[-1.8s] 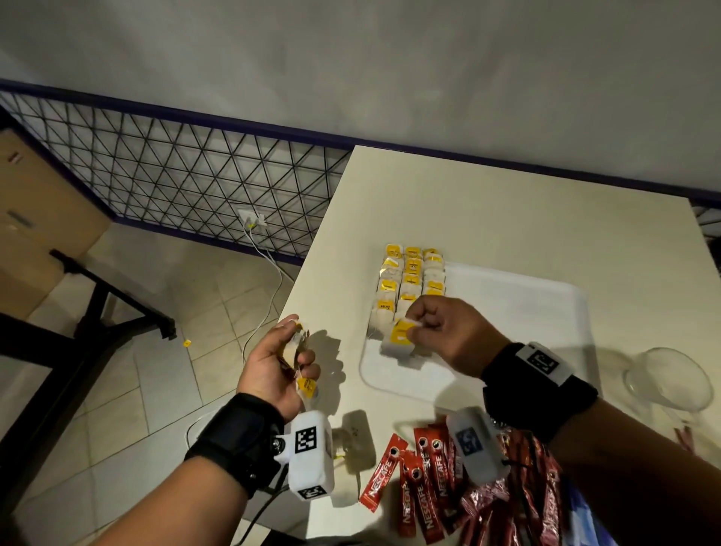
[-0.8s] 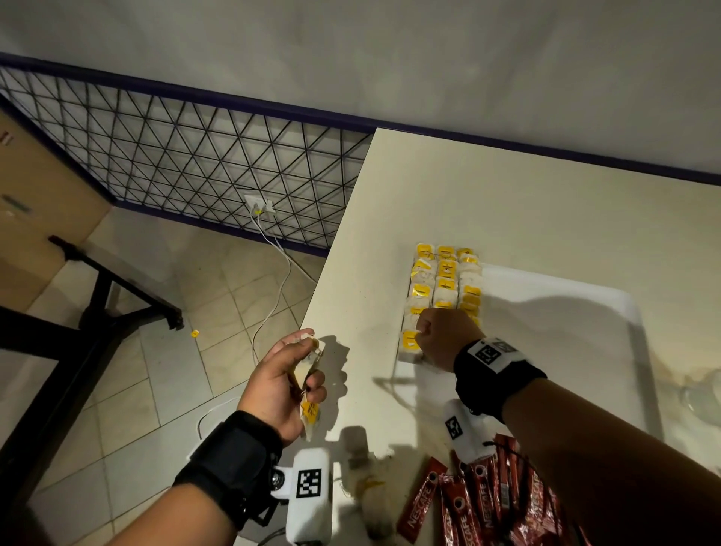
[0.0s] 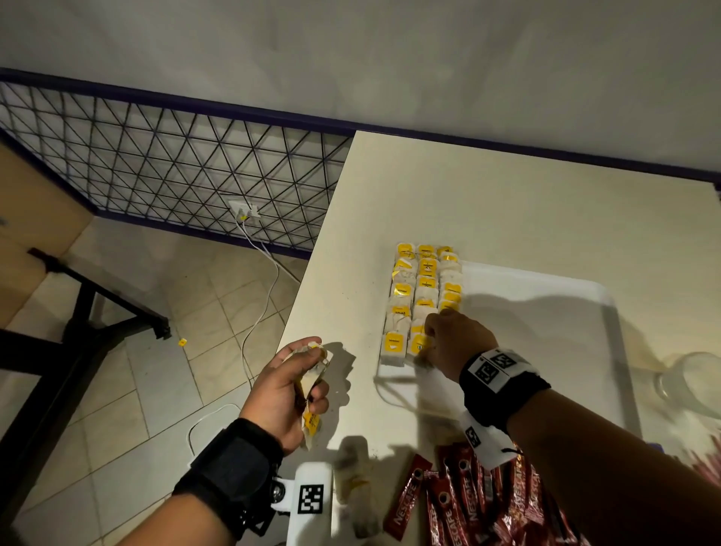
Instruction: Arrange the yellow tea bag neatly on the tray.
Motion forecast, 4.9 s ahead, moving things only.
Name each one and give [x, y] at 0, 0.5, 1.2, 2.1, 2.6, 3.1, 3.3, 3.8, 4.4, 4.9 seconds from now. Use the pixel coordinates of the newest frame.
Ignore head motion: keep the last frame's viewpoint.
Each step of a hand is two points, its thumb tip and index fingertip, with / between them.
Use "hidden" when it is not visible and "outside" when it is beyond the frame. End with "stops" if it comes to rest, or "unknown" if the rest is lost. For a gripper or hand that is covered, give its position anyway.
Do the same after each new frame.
bunch of yellow-tagged tea bags: [313, 371] [316, 369] hidden [369, 332] [422, 335] [379, 324] [368, 337] [337, 348] [356, 358] [383, 357]
yellow-tagged tea bag: [310, 423] [311, 426] hidden [378, 380] [437, 396] [485, 373] [479, 354] [441, 369] [444, 361] [449, 366]
left hand: [325, 358]/[323, 343] [330, 359]/[327, 345] [408, 377]/[398, 375] [382, 310]/[383, 311] [419, 302]/[440, 309] [372, 294]/[377, 295] [365, 308]/[367, 307] [336, 321]/[338, 319] [357, 332]/[367, 332] [349, 314]/[404, 328]
right hand: [426, 347]/[427, 334] [428, 329]/[426, 328] [419, 359]/[412, 356] [417, 355]/[411, 350] [429, 393]/[436, 352] [487, 373]/[490, 368] [483, 349]/[491, 352] [445, 356]/[444, 358] [448, 349]/[457, 345] [404, 364]/[401, 362]

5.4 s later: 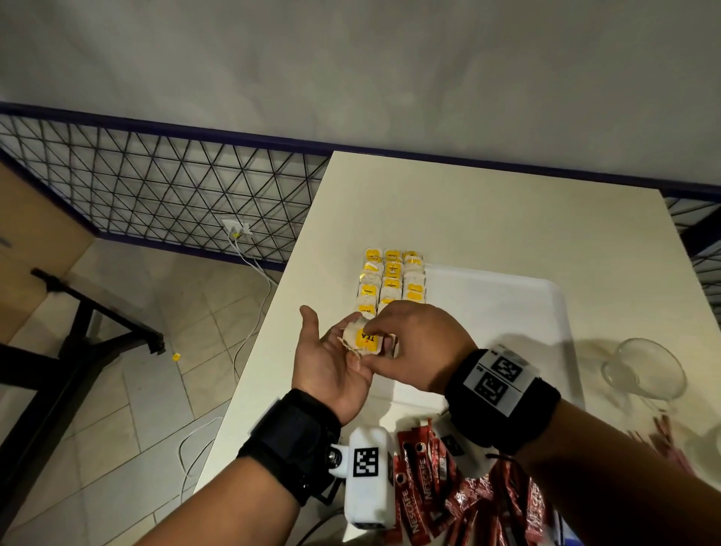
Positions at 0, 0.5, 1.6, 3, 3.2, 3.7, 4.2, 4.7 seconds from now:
bunch of yellow-tagged tea bags: [353, 341] [347, 350] [328, 327] [321, 326] [334, 326] [349, 338] [317, 350] [308, 333]
yellow-tagged tea bag: [364, 338] [383, 320] [374, 341] hidden hidden hidden [390, 352] [390, 352]
yellow-tagged tea bag: hidden hidden hidden [324, 319] [341, 321] [344, 322] [347, 305] [347, 331]
left hand: [306, 304]/[362, 316] [349, 313]/[345, 330] [345, 333]/[347, 326] [276, 294]/[340, 300] [278, 293]/[347, 298] [294, 295]/[354, 307] [321, 306]/[327, 314] [334, 335]/[331, 327]
right hand: [358, 352]/[358, 333] [385, 307]/[391, 316] [372, 332]/[368, 331] [326, 340]/[327, 325] [336, 339]/[340, 318] [348, 329]/[352, 331] [355, 288]/[355, 301] [349, 315]/[347, 319]

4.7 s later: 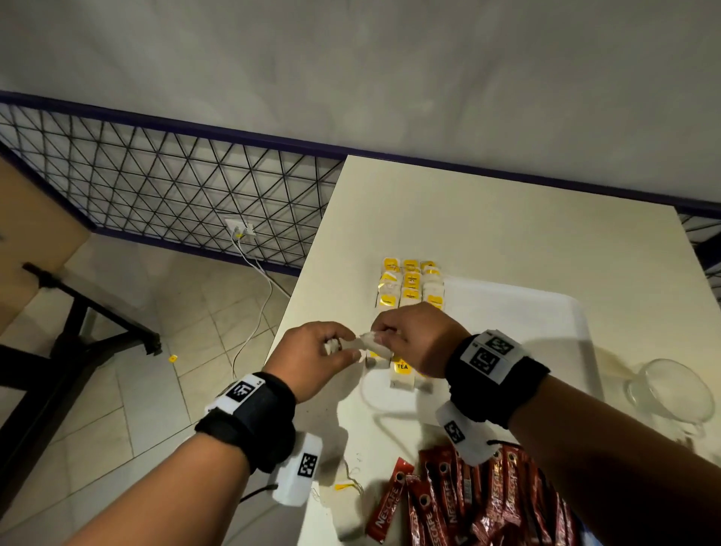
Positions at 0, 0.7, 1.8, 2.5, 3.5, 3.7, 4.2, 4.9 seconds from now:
bunch of yellow-tagged tea bags: [332, 347] hidden hidden hidden hidden hidden hidden [394, 339]
yellow-tagged tea bag: [373, 346] [403, 373] hidden [409, 370] [409, 370] [409, 370] [409, 370] hidden
left hand: [360, 349]/[356, 340] [382, 372]/[388, 373] [399, 363]/[400, 361] [400, 353]/[403, 355] [398, 353]/[401, 356] [398, 355]/[400, 358] [400, 353]/[405, 352] [355, 292]/[406, 315]
right hand: [376, 329]/[372, 332] [401, 348]/[406, 354] [405, 395]/[400, 387] [425, 385]/[430, 380] [437, 362]/[438, 359] [442, 359]/[432, 349] [430, 360]/[440, 351] [432, 334]/[434, 333]

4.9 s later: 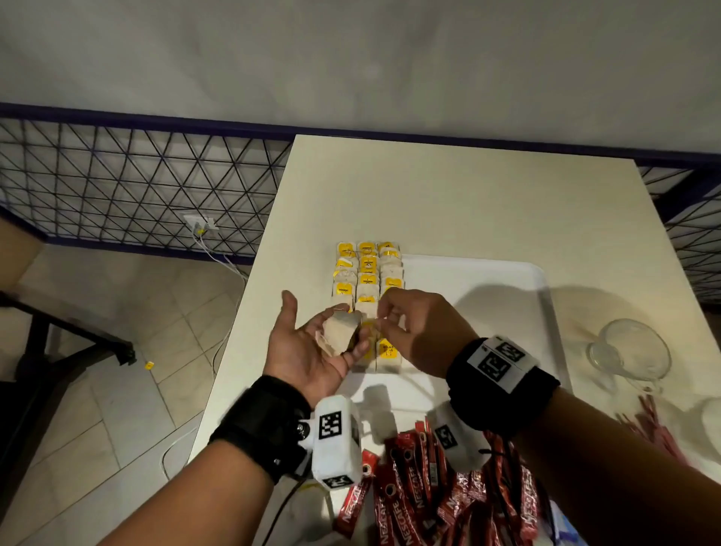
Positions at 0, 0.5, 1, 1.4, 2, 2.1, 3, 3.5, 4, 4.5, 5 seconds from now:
bunch of yellow-tagged tea bags: [340, 332] [367, 353] [355, 373] hidden hidden hidden [333, 342] [335, 354] stops
yellow-tagged tea bag: hidden [373, 333] [382, 320] [376, 349] [390, 368] stops
yellow-tagged tea bag: hidden hidden hidden hidden hidden hidden [342, 338] [347, 324] [359, 325] [348, 329] [348, 321]
left hand: [294, 288]/[351, 306] [285, 309]/[370, 307] [351, 320]/[362, 330] [376, 357]/[367, 355] [374, 375]/[374, 373] [388, 379]/[384, 375] [263, 304]/[338, 302] [274, 301]/[354, 303] [333, 334]/[336, 334] [346, 321]/[353, 324] [320, 307]/[352, 311]
right hand: [379, 322]/[382, 322] [388, 355]/[370, 333] [392, 314]/[391, 322] [379, 342]/[378, 344] [385, 357]/[391, 354] [386, 357]/[399, 356] [334, 351]/[327, 335] [350, 322]/[349, 316] [364, 307]/[363, 324] [357, 320]/[355, 322] [365, 307]/[362, 316]

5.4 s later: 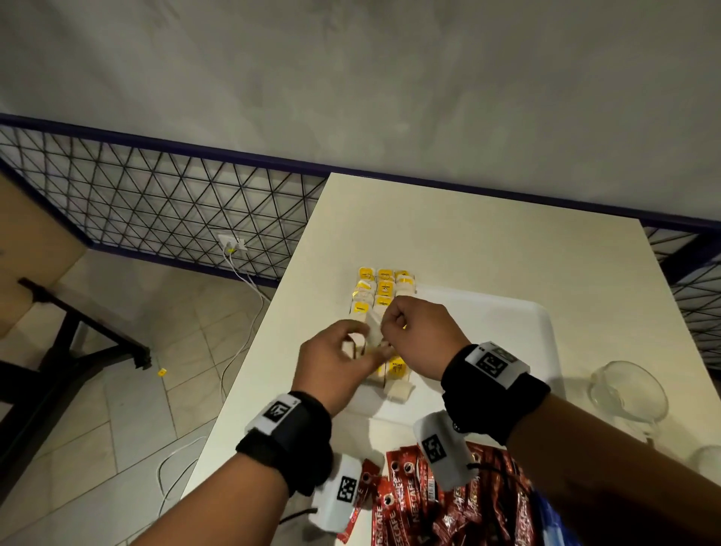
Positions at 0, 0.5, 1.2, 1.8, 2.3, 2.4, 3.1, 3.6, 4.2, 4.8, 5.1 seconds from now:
yellow-tagged tea bag: [374, 337] [370, 351] [375, 381] stops
yellow-tagged tea bag: hidden hidden hidden hidden [357, 344] [354, 337] [355, 342] [355, 342] [365, 317] [352, 319] [354, 320]
left hand: [383, 344]/[369, 338] [374, 353]/[362, 360] [362, 382]/[364, 383] [373, 354]/[356, 367] [302, 310]/[360, 326] [301, 311]/[359, 325] [315, 302]/[362, 317] [321, 304]/[368, 320] [373, 338]/[354, 337] [348, 318]/[352, 337] [345, 316]/[345, 334]
right hand: [386, 321]/[383, 327] [376, 339]/[374, 341] [402, 374]/[411, 379] [400, 361]/[415, 366] [345, 352]/[347, 334] [351, 344]/[352, 330] [354, 352]/[354, 328] [368, 327]/[357, 326] [370, 301]/[377, 311] [364, 315]/[357, 299] [363, 330]/[347, 301]

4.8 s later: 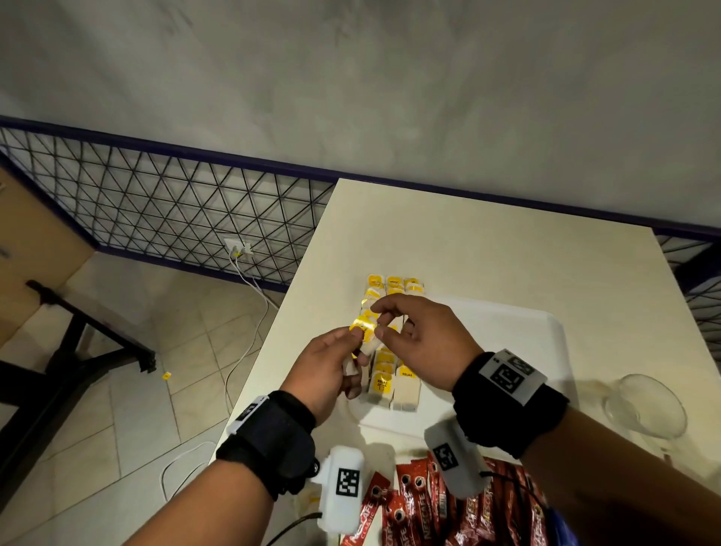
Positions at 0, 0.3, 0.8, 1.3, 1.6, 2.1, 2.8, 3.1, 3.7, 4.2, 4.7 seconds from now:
yellow-tagged tea bag: [364, 330] [366, 332] [371, 341] [356, 361] [355, 383] [355, 379] hidden hidden [356, 378] hidden hidden
yellow-tagged tea bag: [350, 367] [347, 365] [349, 354] hidden hidden hidden [354, 364] [382, 375] [407, 410] stops
left hand: [359, 329]/[364, 349] [357, 327]/[357, 345] [378, 342]/[375, 344] [357, 365]/[344, 374] [352, 387]/[340, 392] [355, 379]/[338, 386] [335, 335]/[370, 348] [391, 383]/[378, 394] [399, 416]/[389, 421] [384, 398]/[383, 381] [377, 383]/[383, 370]
right hand: [377, 327]/[370, 310] [376, 342]/[359, 312] [377, 324]/[378, 328] [362, 353]/[358, 349] [357, 371]/[354, 373] [356, 368]/[354, 372] [360, 356]/[365, 342] [388, 361]/[385, 363] [408, 398]/[410, 401] [405, 396]/[415, 387] [404, 392]/[411, 389]

